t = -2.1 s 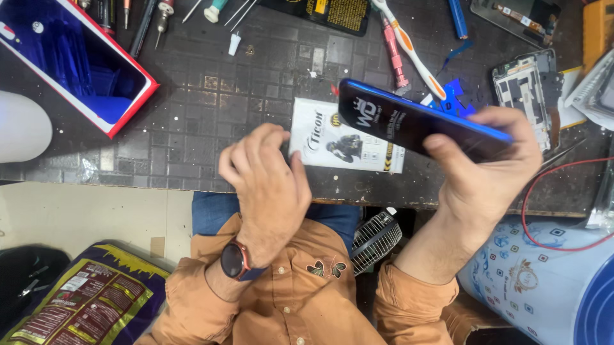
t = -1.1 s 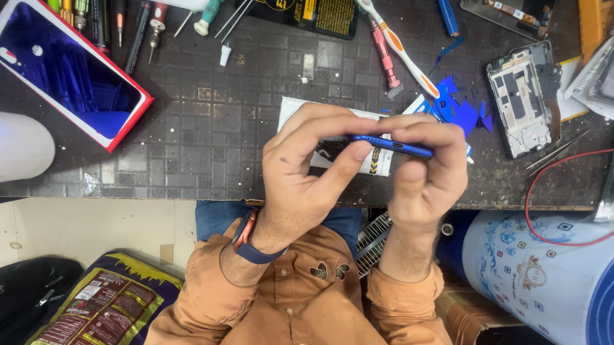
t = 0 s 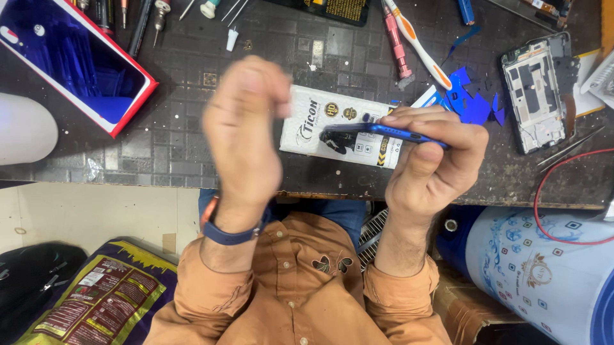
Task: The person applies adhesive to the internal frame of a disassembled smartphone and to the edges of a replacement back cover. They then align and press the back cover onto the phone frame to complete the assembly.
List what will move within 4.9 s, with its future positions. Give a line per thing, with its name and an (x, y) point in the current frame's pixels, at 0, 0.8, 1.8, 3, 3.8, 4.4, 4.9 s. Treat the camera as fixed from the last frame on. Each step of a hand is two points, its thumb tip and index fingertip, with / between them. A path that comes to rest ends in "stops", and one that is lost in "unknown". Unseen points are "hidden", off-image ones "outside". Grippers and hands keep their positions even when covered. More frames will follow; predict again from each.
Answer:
blue smartphone without back cover: (391, 132) (392, 129) (386, 130) (387, 130) (390, 132) (404, 137) (400, 136)
left hand: (249, 73)/(280, 110) (179, 94)/(230, 143) (149, 145)/(209, 158) (138, 146)/(201, 170) (104, 154)/(188, 156) (403, 147)/(406, 112) (396, 145)/(391, 122)
right hand: (425, 153)/(425, 129) (425, 150)/(425, 121) (424, 150)/(423, 123) (424, 149)/(421, 124) (426, 151)/(420, 125) (426, 153)/(421, 126) (459, 164)/(416, 121)

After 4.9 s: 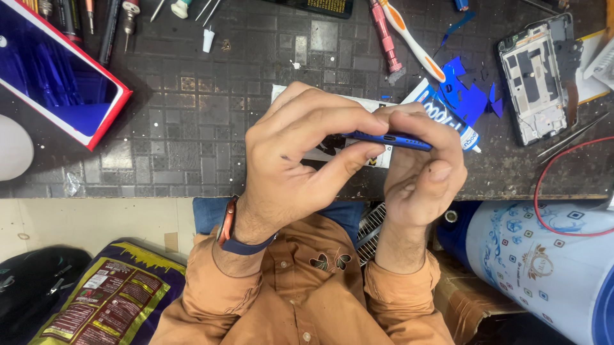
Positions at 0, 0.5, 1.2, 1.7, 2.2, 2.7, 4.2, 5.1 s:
blue smartphone without back cover: (384, 140) (377, 136) (284, 124) (338, 161) (365, 161) (369, 176) (338, 129) (336, 126)
left hand: (379, 150)/(371, 127) (376, 145)/(371, 119) (230, 125)/(217, 111) (300, 163)/(293, 138) (311, 201)/(304, 173) (316, 213)/(300, 186) (305, 155)/(315, 141) (303, 161)/(309, 148)
right hand: (446, 170)/(403, 122) (610, 205)/(541, 180) (325, 139)/(334, 122) (364, 160)/(389, 107) (428, 167)/(464, 149) (431, 185)/(467, 163) (413, 146)/(409, 128) (374, 134)/(378, 125)

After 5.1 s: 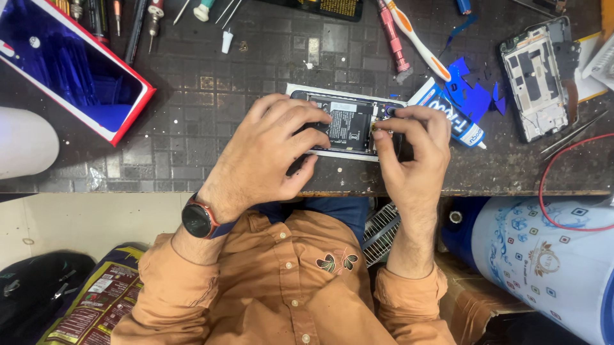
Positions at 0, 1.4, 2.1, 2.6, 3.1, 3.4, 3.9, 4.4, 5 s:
blue T-7000 adhesive tube: (446, 112) (446, 112) (446, 112) (442, 112) (497, 111) (455, 105) (454, 106) (445, 105) (438, 105)
left hand: (313, 158)/(319, 144) (312, 158)/(319, 143) (320, 152)/(323, 132) (380, 136)/(376, 123) (376, 139)/(369, 135) (374, 140)/(368, 138) (376, 142)/(369, 141) (376, 141)/(363, 143) (374, 140)/(363, 142)
right hand: (380, 132)/(384, 123) (382, 141)/(379, 130) (397, 135)/(401, 124) (435, 132)/(456, 111) (489, 120)/(491, 109) (450, 116)/(448, 104) (449, 118)/(445, 107) (443, 116)/(437, 107) (432, 115)/(431, 104)

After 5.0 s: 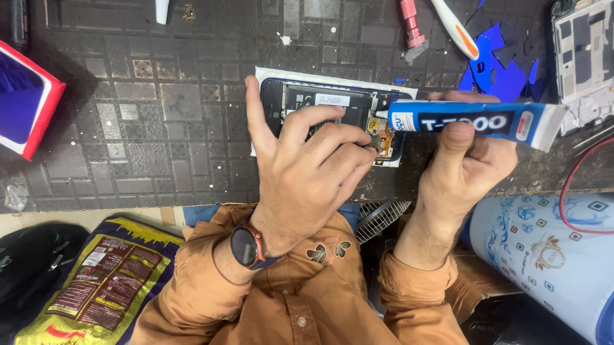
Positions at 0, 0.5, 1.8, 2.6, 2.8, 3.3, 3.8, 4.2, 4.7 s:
blue T-7000 adhesive tube: (470, 122) (470, 124) (407, 219) (397, 183) (396, 180) (393, 176) (390, 172) (407, 171) (390, 165)
left hand: (372, 152)/(358, 155) (371, 153)/(357, 155) (373, 148)/(367, 136) (372, 148)/(366, 129) (369, 148)/(361, 139) (358, 162)/(366, 139) (360, 159)/(363, 140) stops
right hand: (458, 131)/(458, 100) (454, 132)/(454, 104) (381, 201)/(395, 166) (373, 160)/(386, 126) (374, 159)/(385, 125) (365, 164)/(380, 119) (374, 164)/(374, 117) (386, 162)/(394, 120) (392, 165)/(377, 118)

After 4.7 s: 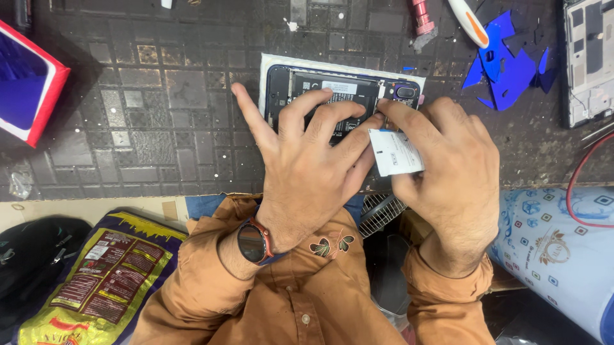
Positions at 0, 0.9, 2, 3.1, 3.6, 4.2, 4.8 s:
blue T-7000 adhesive tube: (399, 151) (424, 134) (425, 130) (537, 138) (534, 118) (485, 115) (499, 121)
left hand: (368, 143)/(372, 124) (373, 137)/(370, 119) (372, 138)/(376, 120) (376, 132)/(372, 88) (384, 133)/(378, 128) (379, 145)/(366, 158) (375, 152)/(376, 162)
right hand: (401, 153)/(386, 103) (413, 146)/(395, 98) (418, 147)/(399, 99) (530, 126)/(491, 118) (553, 124)/(536, 94) (475, 123)/(461, 100) (510, 137)/(478, 113)

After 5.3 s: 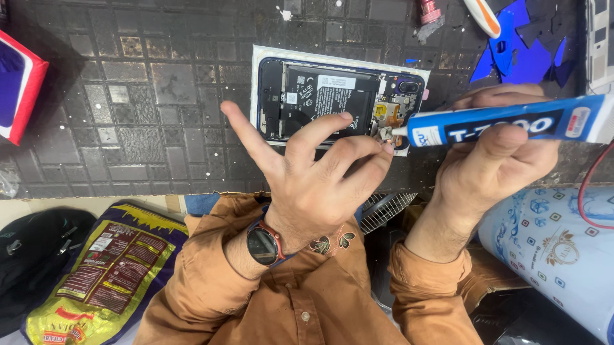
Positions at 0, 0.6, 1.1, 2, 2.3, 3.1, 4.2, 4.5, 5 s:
blue T-7000 adhesive tube: (505, 125) (503, 126) (509, 122) (440, 190) (415, 162) (400, 163) (397, 162) (419, 155) (435, 159)
left hand: (383, 151)/(381, 162) (387, 151)/(383, 162) (384, 147)/(382, 161) (376, 133)/(379, 118) (368, 128)/(375, 100) (361, 139)/(376, 115) (365, 132)/(373, 112) (365, 131)/(376, 106) (370, 130)/(377, 112)
right hand: (510, 142)/(484, 109) (507, 144)/(479, 110) (518, 142)/(484, 110) (430, 165)/(429, 131) (401, 155)/(396, 107) (395, 161)/(390, 113) (398, 157)/(388, 110) (412, 163)/(392, 107) (427, 168)/(407, 113)

